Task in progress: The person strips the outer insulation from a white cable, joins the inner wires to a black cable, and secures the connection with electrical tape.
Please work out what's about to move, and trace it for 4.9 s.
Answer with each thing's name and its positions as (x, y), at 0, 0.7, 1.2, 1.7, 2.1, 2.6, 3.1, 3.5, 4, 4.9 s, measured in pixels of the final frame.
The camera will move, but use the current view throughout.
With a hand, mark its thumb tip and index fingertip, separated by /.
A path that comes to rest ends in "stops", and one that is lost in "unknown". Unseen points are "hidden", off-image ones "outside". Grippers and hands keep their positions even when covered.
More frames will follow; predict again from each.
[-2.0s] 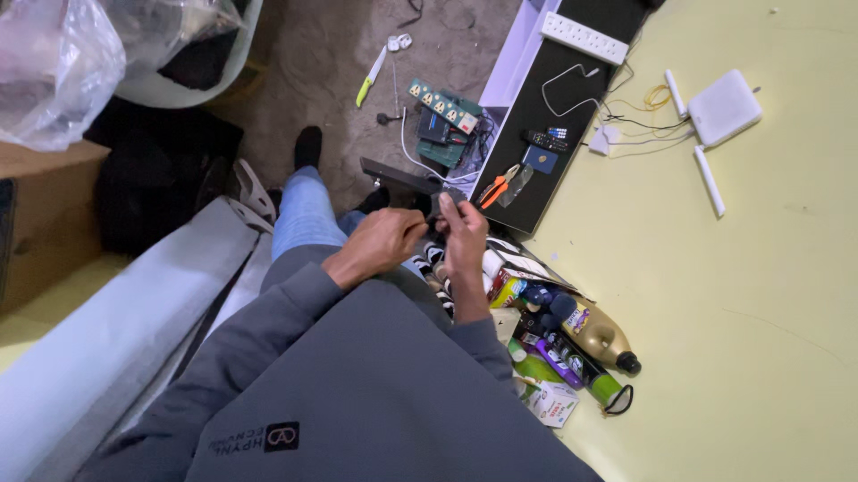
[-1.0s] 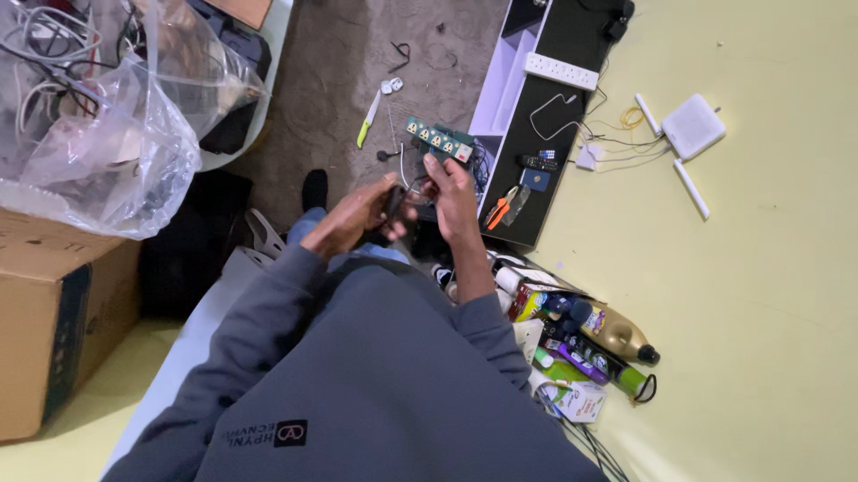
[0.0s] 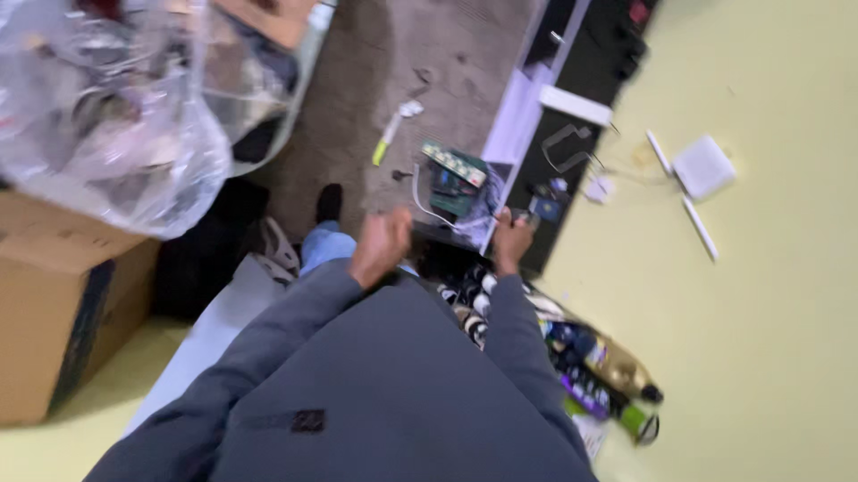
black tape piece: (433, 212) (387, 206) (371, 208) (355, 223) (347, 223) (344, 220) (354, 231) (360, 233) (368, 229) (377, 227)
left hand: (403, 219)/(403, 224) (112, 90)/(102, 91) (348, 202)/(349, 199) (349, 217)/(352, 218) (340, 226)/(341, 221) (348, 231)/(346, 222) (350, 229)/(352, 231) (356, 232)/(364, 233) (364, 234)/(367, 235) (373, 230)/(371, 233)
right hand: (501, 205)/(499, 218) (384, 204)/(375, 201) (378, 207)/(376, 200) (355, 219)/(357, 219) (353, 222)/(351, 217) (352, 221)/(352, 219) (352, 223)/(356, 227) (359, 230)/(362, 231) (370, 226)/(373, 226) (382, 230)/(383, 227)

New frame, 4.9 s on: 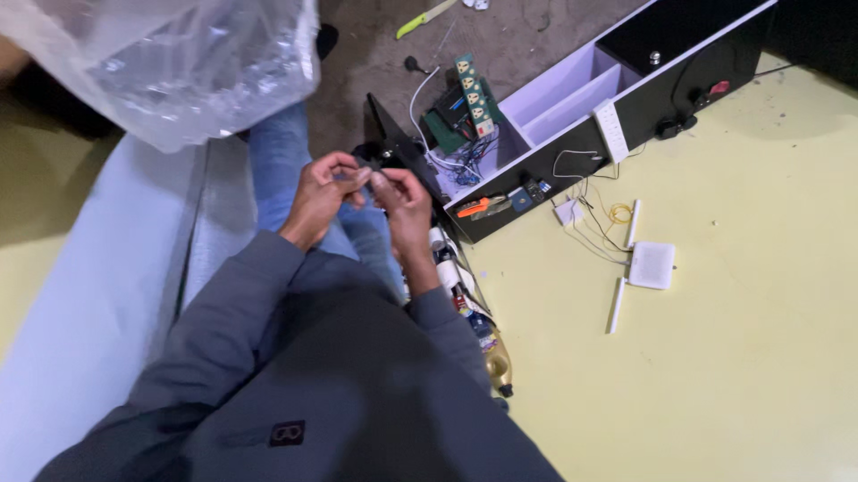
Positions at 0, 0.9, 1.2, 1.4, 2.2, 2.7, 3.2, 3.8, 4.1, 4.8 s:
black tape piece: (371, 171) (419, 138) (402, 109) (406, 119) (424, 159) (433, 169) (435, 172) (437, 164) stops
white cable: (413, 110) (413, 110) (413, 110) (413, 110) (459, 161) (455, 161) (452, 160) (453, 157) (454, 158) (447, 151)
short black cable with plug: (413, 64) hidden hidden hidden (397, 154) (407, 161) (402, 158) (404, 154) (402, 158) (393, 147)
left hand: (365, 172)/(360, 172) (397, 109)/(390, 112) (393, 102)/(392, 88) unknown
right hand: (376, 180)/(377, 174) (420, 135)/(418, 137) (404, 111)/(405, 110) (391, 104)/(397, 105) (427, 159)/(426, 157) (430, 162)/(433, 167) (433, 166)/(434, 167) (432, 156)/(436, 161) (436, 159)/(438, 164) (431, 158)/(430, 157)

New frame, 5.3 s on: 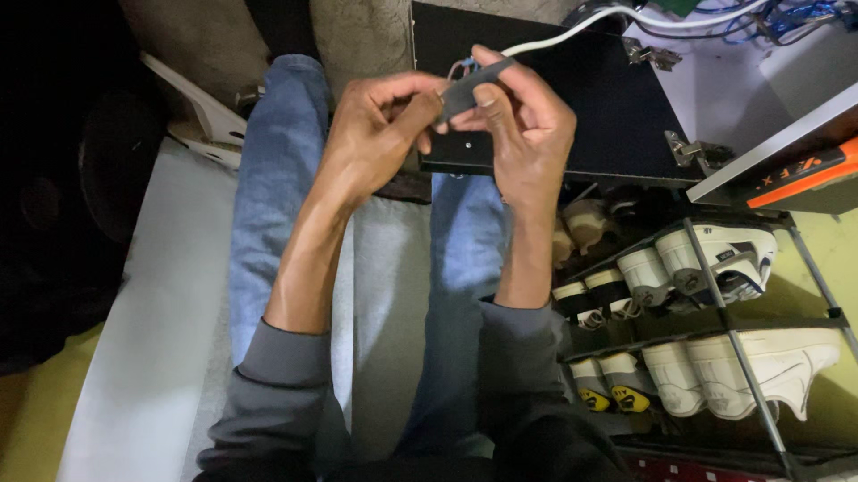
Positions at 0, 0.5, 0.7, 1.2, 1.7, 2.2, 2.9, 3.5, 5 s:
black tape piece: (473, 88) (466, 77) (465, 79) (458, 111) (452, 108) (445, 98) (444, 113) (442, 109) (454, 118)
white cable: (563, 37) (567, 39) (568, 37) (564, 58) (563, 71) (563, 83) (570, 85) (566, 77) (564, 66)
short black cable with plug: (402, 110) (407, 114) (403, 113) hidden hidden hidden (405, 120) hidden (427, 155)
left hand: (440, 96)/(458, 95) (452, 101)/(448, 110) (450, 102)/(445, 107) (454, 129)/(435, 111) (450, 116)/(436, 85) (429, 104)/(422, 91) (433, 123)/(432, 112) (417, 122)/(427, 131) (440, 131)/(445, 136)
right hand: (478, 86)/(481, 51) (472, 76)/(508, 29) (464, 89)/(497, 41) (454, 122)/(451, 85) (452, 113)/(455, 96) (448, 111)/(451, 90) (450, 113)/(456, 119) (452, 135)/(461, 91) (460, 129)/(471, 112)

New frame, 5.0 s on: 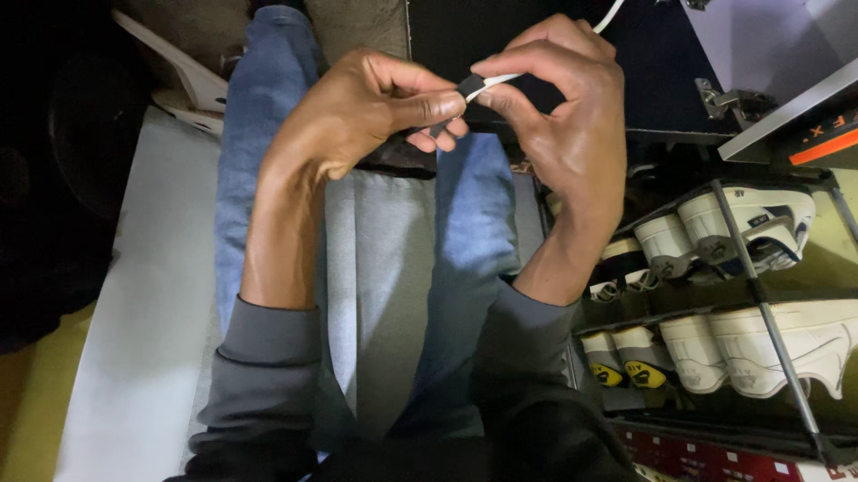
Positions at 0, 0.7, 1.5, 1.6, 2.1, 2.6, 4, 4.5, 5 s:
black tape piece: (469, 84) (472, 76) (481, 72) (484, 71) (495, 62) (497, 44) (482, 60) (483, 60) (491, 57)
white cable: (603, 23) (610, 33) (507, 26) (507, 26) (499, 31) (491, 31) (501, 25) (499, 28) (489, 38)
left hand: (454, 99)/(461, 105) (460, 90)/(469, 90) (461, 62)/(476, 91) (466, 68)/(476, 97) (469, 69)/(473, 78) (468, 57)/(480, 38) (468, 36)/(469, 25) (472, 40)/(468, 26) (476, 48)/(475, 29)
right hand: (476, 97)/(488, 77) (488, 84)/(499, 77) (499, 61)/(495, 56) (498, 60)/(497, 57) (520, 52)/(513, 58) (518, 54)/(511, 57) (508, 45)/(512, 38) (514, 58)/(507, 31) (519, 42)/(511, 29)

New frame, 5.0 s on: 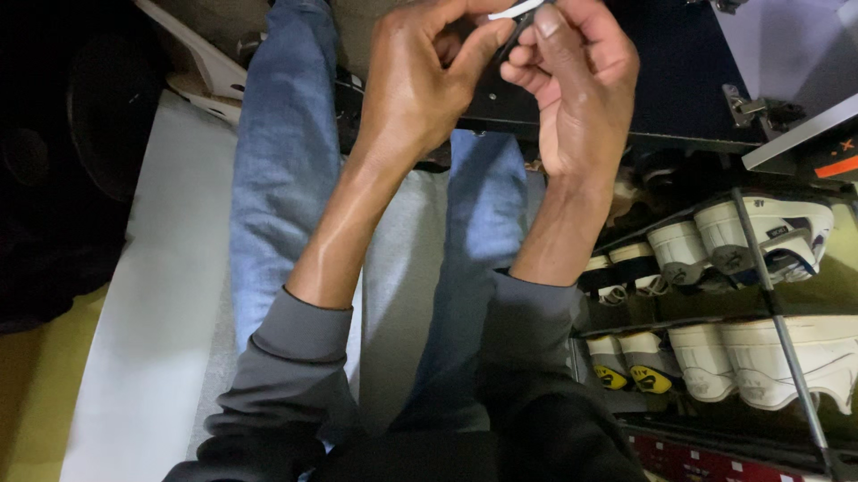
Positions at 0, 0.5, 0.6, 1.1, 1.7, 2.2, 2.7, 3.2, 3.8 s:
black tape piece: (517, 31) (525, 31) (523, 34) (527, 29) (525, 12) (521, 18) (514, 27) outside outside
white cable: (517, 9) (565, 7) (571, 7) (587, 6) outside outside outside outside outside
short black cable with plug: hidden hidden hidden hidden (459, 30) (450, 31) (439, 31) outside outside
left hand: (503, 20)/outside (511, 25)/(517, 12) (512, 27)/(521, 16) (517, 38)/(527, 19) (501, 11)/(507, 10) (494, 23)/outside (486, 43)/(490, 13) outside outside
right hand: (549, 16)/(540, 1) (539, 18)/(545, 3) (543, 12)/(547, 2) (553, 8)/(553, 5) (535, 37)/outside (513, 31)/(524, 5) (514, 32)/(518, 17) outside outside

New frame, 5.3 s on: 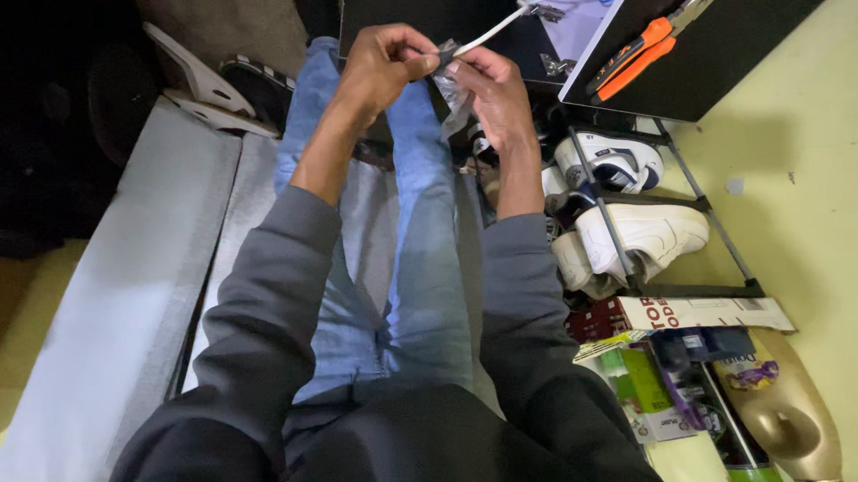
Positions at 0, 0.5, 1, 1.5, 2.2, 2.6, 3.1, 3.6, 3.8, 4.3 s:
white cable: (489, 33) (495, 26) (492, 35) (501, 31) (482, 32) (513, 31) (498, 33) (498, 37) (495, 37) hidden
clear plastic strip: (453, 96) (458, 86) (467, 105) (469, 96) (473, 89) (500, 46) (453, 50) (460, 47) (462, 51) (465, 81)
left hand: (436, 62)/(432, 56) (443, 61)/(428, 60) (439, 61)/(434, 55) (441, 73)/(458, 56) (444, 60)/(446, 51) (450, 61)/(449, 57) (438, 48)/(435, 41) (463, 62)/(458, 54) (474, 74)/(464, 52) (465, 56)/(465, 55)
right hand: (454, 67)/(450, 60) (461, 57)/(454, 52) (457, 60)/(457, 69) (471, 52)/(470, 66) (512, 35)/(481, 49) (481, 61)/(479, 60) (472, 49)/(469, 47) (484, 43)/(479, 41) (486, 40)/(481, 44) (473, 65)/(478, 42)

